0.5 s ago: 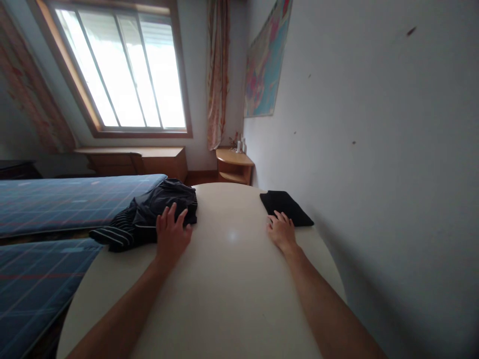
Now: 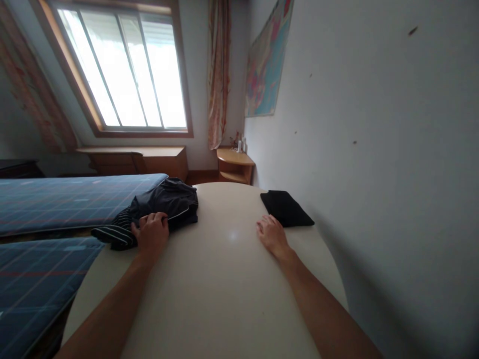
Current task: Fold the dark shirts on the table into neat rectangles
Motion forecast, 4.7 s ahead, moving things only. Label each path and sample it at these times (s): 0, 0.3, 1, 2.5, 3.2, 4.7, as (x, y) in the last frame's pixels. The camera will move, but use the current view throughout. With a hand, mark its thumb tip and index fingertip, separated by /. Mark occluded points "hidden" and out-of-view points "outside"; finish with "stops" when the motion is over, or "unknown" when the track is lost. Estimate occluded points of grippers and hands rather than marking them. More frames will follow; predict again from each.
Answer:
dark gray polo shirt with white trim: (165, 204) (169, 203) (192, 214) (210, 252) (238, 273) (226, 259)
left hand: (166, 219)/(166, 217) (186, 219)/(188, 218) (217, 243)/(218, 233) (218, 250)/(218, 237) (228, 293)/(238, 286) (215, 250)/(210, 220)
right hand: (258, 227)/(257, 223) (257, 227)/(255, 223) (237, 244)/(233, 246) (234, 252)/(231, 245) (244, 230)/(246, 230) (242, 247)/(241, 216)

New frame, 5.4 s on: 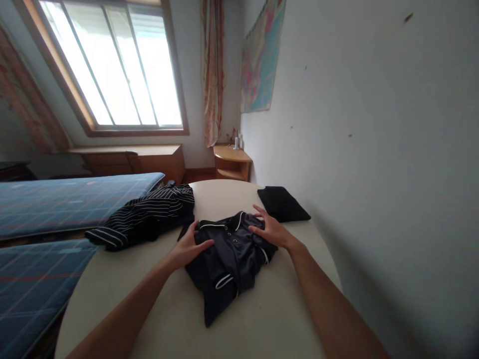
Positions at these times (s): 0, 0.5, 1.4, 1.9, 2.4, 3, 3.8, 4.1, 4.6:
dark gray polo shirt with white trim: (226, 256) (225, 247) (227, 243) (228, 245) (230, 246) (220, 205) (227, 213) stops
left hand: (212, 239)/(199, 220) (191, 223)/(188, 206) (188, 227)/(195, 226) (196, 229)/(194, 224) (191, 223)/(192, 223) (172, 163)/(173, 160) (204, 224)/(200, 225) (202, 232)/(203, 224) (205, 225)/(201, 222)
right hand: (250, 228)/(253, 206) (259, 219)/(255, 209) (269, 207)/(270, 198) (261, 215)/(263, 209) (265, 218)/(260, 216) (263, 173)/(256, 169) (256, 218)/(256, 215) (252, 229)/(251, 223) (257, 221)/(256, 221)

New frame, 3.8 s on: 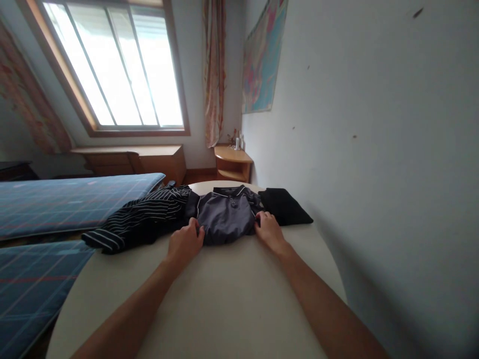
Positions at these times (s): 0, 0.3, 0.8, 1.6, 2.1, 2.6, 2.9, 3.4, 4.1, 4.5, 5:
dark gray polo shirt with white trim: (226, 215) (226, 216) (226, 215) (224, 220) (223, 218) (222, 219) (223, 219) (218, 218) (219, 224) (223, 220) (222, 229)
left hand: (202, 227)/(198, 228) (201, 235)/(202, 226) (204, 228)/(199, 224) (190, 230)/(185, 209) (183, 218)/(173, 198) (185, 224)/(173, 205) (181, 233)/(177, 210) (167, 212)/(165, 200) (167, 232)/(164, 214) (159, 217)/(158, 205) (169, 228)/(165, 218)
right hand: (256, 221)/(256, 218) (251, 232)/(251, 226) (257, 224)/(256, 224) (262, 225)/(262, 202) (278, 209)/(277, 204) (264, 222)/(267, 198) (268, 225)/(270, 202) (282, 210)/(278, 203) (271, 225)/(274, 231) (285, 206)/(285, 206) (288, 214)/(287, 211)

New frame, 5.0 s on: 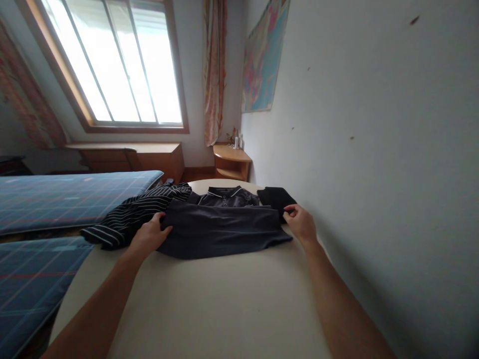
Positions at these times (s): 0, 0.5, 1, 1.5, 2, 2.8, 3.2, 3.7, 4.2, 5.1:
dark gray polo shirt with white trim: (222, 226) (223, 229) (223, 238) (226, 244) (226, 269) (225, 255) (223, 250) (221, 246) (218, 241) (223, 267)
left hand: (170, 225)/(165, 215) (203, 248)/(205, 246) (212, 258)/(215, 255) (216, 264)/(225, 240) (215, 329)/(231, 287) (202, 200)/(199, 195) (200, 199)/(198, 196) (194, 179)/(195, 180) (189, 172)/(190, 174) (220, 233)/(218, 219)
right hand: (287, 212)/(286, 210) (253, 233)/(252, 234) (246, 239)/(247, 237) (240, 255)/(234, 232) (251, 317)/(239, 270) (245, 204)/(246, 199) (242, 197)/(244, 192) (240, 197)/(241, 194) (239, 190)/(238, 190) (234, 223)/(235, 214)

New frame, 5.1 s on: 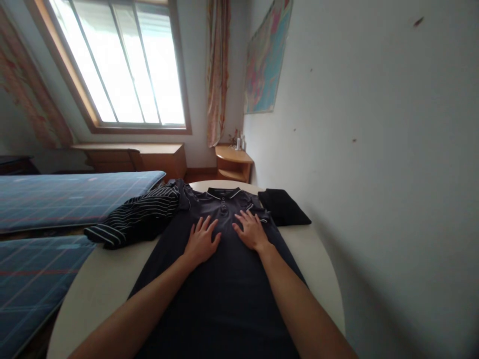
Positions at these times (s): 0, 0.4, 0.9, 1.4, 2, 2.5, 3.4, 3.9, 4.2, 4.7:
left hand: (219, 235)/(218, 220) (220, 236)/(215, 222) (221, 233)/(218, 220) (221, 228)/(223, 218) (225, 238)/(225, 222) (223, 242)/(223, 227) (222, 210)/(222, 201) (216, 213)/(216, 203) (229, 216)/(227, 205) (232, 219)/(229, 208)
right hand: (233, 224)/(235, 216) (231, 229)/(236, 217) (225, 235)/(229, 221) (229, 229)/(232, 218) (229, 232)/(236, 218) (230, 237)/(237, 222) (224, 224)/(228, 213) (227, 219)/(228, 210) (239, 214)/(240, 205) (279, 188)/(281, 184)

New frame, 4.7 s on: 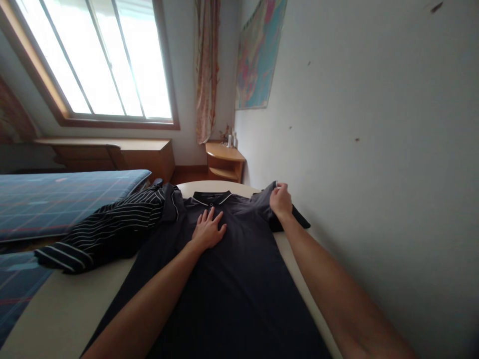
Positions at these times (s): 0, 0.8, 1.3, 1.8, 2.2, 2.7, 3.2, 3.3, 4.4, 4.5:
dark gray polo shirt with white trim: (210, 277) (211, 267) (212, 261) (212, 260) (212, 262) (214, 271) stops
left hand: (225, 225)/(223, 212) (227, 227)/(226, 214) (226, 223)/(225, 212) (223, 219)/(219, 209) (223, 221)/(217, 210) (224, 227)/(225, 216) (232, 239)/(232, 223) (234, 241)/(233, 223) unknown
right hand: (277, 190)/(278, 185) (252, 196)/(252, 196) (252, 188)/(250, 189) (228, 200)/(235, 194) (231, 202)/(234, 197) (234, 220)/(234, 213) (249, 209)/(248, 205) (261, 203)/(262, 199) (272, 205)/(274, 196) (272, 204)/(270, 194)

